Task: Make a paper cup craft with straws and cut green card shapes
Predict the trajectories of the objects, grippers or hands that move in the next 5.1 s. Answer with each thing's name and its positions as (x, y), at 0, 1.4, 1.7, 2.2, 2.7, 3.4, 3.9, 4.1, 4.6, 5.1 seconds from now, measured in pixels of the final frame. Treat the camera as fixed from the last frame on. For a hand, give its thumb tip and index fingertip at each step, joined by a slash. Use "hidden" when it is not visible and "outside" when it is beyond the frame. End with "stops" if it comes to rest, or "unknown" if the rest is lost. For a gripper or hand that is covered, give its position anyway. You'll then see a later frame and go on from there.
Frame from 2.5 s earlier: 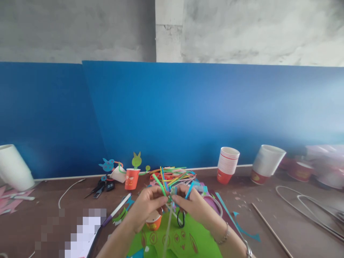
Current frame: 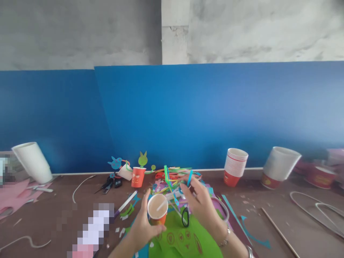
red paper cup: (157, 211) (159, 212) (159, 212) (159, 212) (159, 211) (167, 213) (172, 216) (174, 217) (175, 219) (175, 225)
joined green and blue straws: (176, 192) (166, 205) (166, 205) (166, 205) (166, 205) (170, 211) (178, 211) (179, 217) hidden hidden
left hand: (165, 223)/(150, 189) (167, 219)/(158, 198) (167, 218)/(158, 197) (166, 219)/(157, 198) (167, 218)/(157, 196) (175, 222)/(166, 199) unknown
right hand: (181, 183)/(180, 188) (171, 205)/(166, 205) (171, 204)/(167, 206) (171, 206)/(165, 206) (171, 205)/(165, 206) (174, 204)/(169, 187) (176, 211)/(178, 217) (180, 219)/(178, 221) (180, 220)/(175, 222) (181, 224)/(175, 228)

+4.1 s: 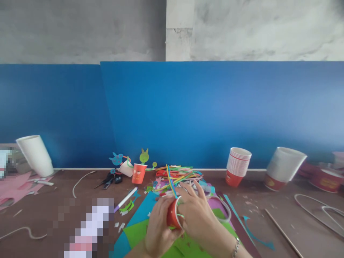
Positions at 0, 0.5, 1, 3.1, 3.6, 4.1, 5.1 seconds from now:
red paper cup: (174, 213) (175, 216) (176, 221) (170, 220) (170, 219) (171, 219) (173, 217)
left hand: (179, 221)/(174, 199) (184, 229)/(175, 199) (188, 237)/(179, 204) (191, 241)/(182, 209) unknown
right hand: (181, 216)/(179, 218) (180, 217)/(176, 219) (181, 220)/(175, 225) (173, 216)/(169, 225) (173, 216)/(168, 227) (174, 215)/(168, 221) (179, 217)/(171, 221)

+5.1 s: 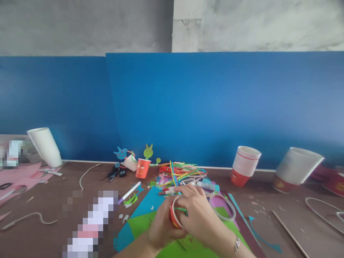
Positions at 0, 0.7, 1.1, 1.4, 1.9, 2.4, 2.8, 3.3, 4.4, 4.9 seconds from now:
red paper cup: (176, 213) (176, 205) (173, 198) (174, 200) (169, 195) (166, 193) (167, 192) (167, 193) (168, 193) (173, 202)
joined green and blue straws: (182, 209) (178, 208) (176, 196) (177, 194) (171, 190) (168, 187) (169, 188) (168, 188) (170, 188) (174, 190)
black-handled scissors: (208, 205) (208, 205) (208, 205) (198, 221) (196, 215) stops
thin wooden stick: hidden hidden hidden hidden (211, 193) (206, 189) (196, 194) (196, 196) hidden hidden
left hand: (192, 230)/(185, 201) (184, 221)/(176, 192) (176, 205)/(170, 188) (173, 208)/(171, 189) (176, 203)/(167, 186) (174, 198)/(166, 184) (175, 200)/(166, 184) (177, 202)/(166, 186) (176, 201)/(167, 183) (183, 211)/(174, 187)
right hand: (183, 213)/(174, 216) (189, 183)/(182, 186) (205, 197)/(196, 197) (208, 199)/(200, 201) (227, 191)/(222, 197) (220, 189)/(220, 198) (210, 195)/(209, 205) (205, 195)/(208, 211) unknown

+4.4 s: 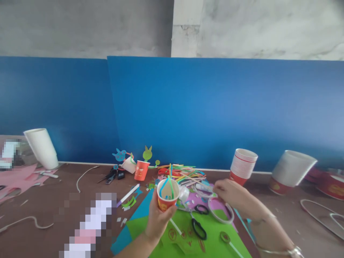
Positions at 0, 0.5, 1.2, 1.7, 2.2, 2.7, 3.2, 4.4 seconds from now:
red paper cup: (167, 196) (172, 205) (177, 207) (179, 211) (173, 210) (174, 212) (175, 213) hidden
joined green and blue straws: (169, 191) (174, 192) (178, 197) (179, 202) (174, 192) (173, 194) (175, 196) hidden
left hand: (175, 203)/(166, 185) (182, 214)/(173, 189) (185, 221)/(178, 194) (187, 225)/(183, 197) (182, 218)/(178, 193) unknown

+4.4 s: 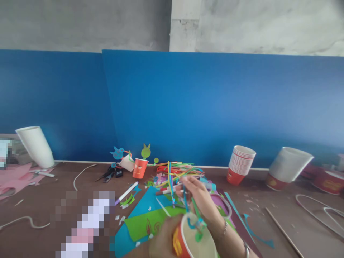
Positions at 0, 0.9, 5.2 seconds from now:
red paper cup: hidden (173, 205) (170, 198)
joined green and blue straws: hidden (166, 196) (178, 203)
right hand: (181, 176)/(184, 183) (182, 195)/(177, 193) (201, 192)/(196, 193)

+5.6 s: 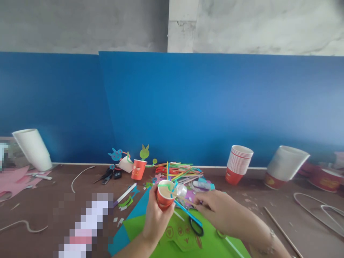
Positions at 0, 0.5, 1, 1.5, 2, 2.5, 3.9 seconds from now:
red paper cup: (166, 195) (170, 199) (174, 203) (161, 192) (172, 200) (174, 206) (176, 208)
joined green and blue straws: (175, 197) (178, 202) (182, 206) (170, 194) (180, 204) (185, 217) (194, 229)
thin wooden stick: (189, 202) (182, 198) (183, 203) (197, 198) hidden hidden hidden
right hand: (199, 202)/(201, 215) (196, 201)/(196, 213) (193, 201)/(197, 215) (213, 202)/(212, 208) (180, 186)/(177, 184) (183, 202)/(182, 205) (179, 195)/(176, 200)

